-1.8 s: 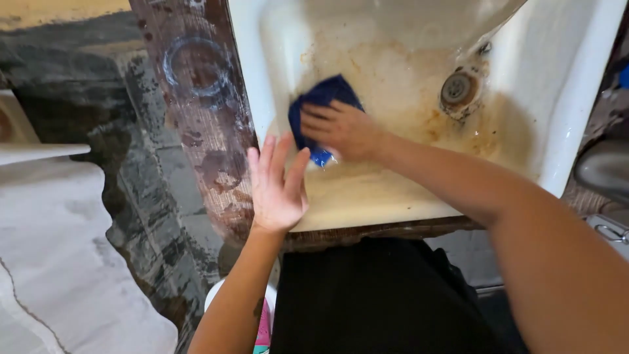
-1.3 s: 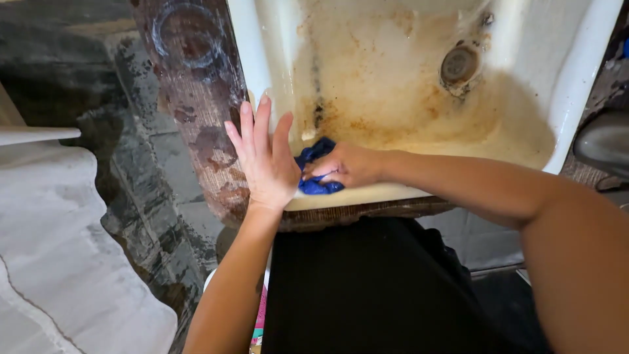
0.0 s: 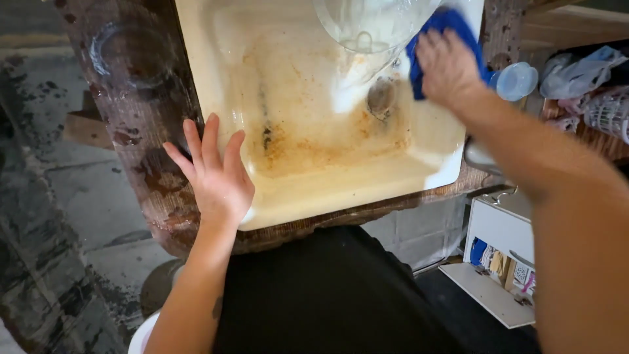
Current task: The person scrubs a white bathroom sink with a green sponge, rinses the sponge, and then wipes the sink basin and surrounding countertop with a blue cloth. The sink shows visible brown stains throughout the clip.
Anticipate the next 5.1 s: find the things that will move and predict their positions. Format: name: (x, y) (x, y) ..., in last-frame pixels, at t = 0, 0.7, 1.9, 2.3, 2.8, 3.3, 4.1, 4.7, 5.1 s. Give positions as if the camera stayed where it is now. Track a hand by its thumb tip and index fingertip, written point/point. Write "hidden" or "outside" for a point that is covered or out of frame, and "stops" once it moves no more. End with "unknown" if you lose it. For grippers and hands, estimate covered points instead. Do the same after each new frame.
blue cloth: (442, 44) (417, 123) (298, 56) (401, 79) (387, 85) (386, 116) (273, 45) (327, 106) (353, 88)
green sponge: hidden hidden hidden hidden hidden hidden hidden (328, 93) (307, 84)
left hand: (224, 154)/(242, 137) (234, 147)/(244, 133) (236, 154)/(250, 123) (322, 132)/(318, 94) (318, 137)/(319, 102) (315, 127)/(312, 94) (310, 124)/(291, 88) (302, 112)/(288, 92) (343, 63)/(337, 69)
right hand: (420, 81)/(413, 50) (416, 148)/(399, 133) (291, 75)/(283, 41) (379, 103)/(392, 68) (367, 88)/(379, 95) (377, 136)/(370, 120) (287, 69)/(256, 48) (348, 68)/(335, 71) (371, 69)/(364, 63)

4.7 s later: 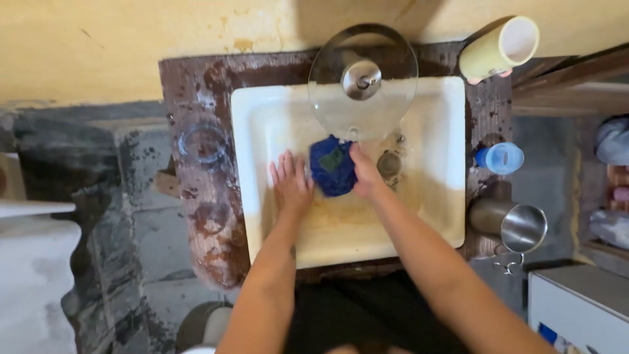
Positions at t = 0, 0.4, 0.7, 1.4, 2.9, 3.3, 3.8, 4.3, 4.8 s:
blue cloth: (332, 169) (355, 155) (384, 145) (369, 155) (343, 164) (341, 177) hidden hidden hidden
green sponge: (331, 159) (314, 152) (300, 147) (269, 135) stops
left hand: (312, 173)/(302, 157) (343, 137)/(340, 140) (338, 137)/(331, 136) (377, 155)/(367, 142) (323, 157)/(333, 152) (317, 148)/(334, 149) (419, 231)/(388, 233) (412, 240)/(395, 240) (403, 255)/(384, 243)
right hand: (347, 140)/(341, 141) (371, 140)/(367, 135) (403, 144)/(401, 137) (384, 130)/(389, 148) (332, 156)/(346, 155) (371, 153)/(377, 138) (362, 154)/(354, 138) (340, 188)/(322, 202) (330, 190)/(323, 198)

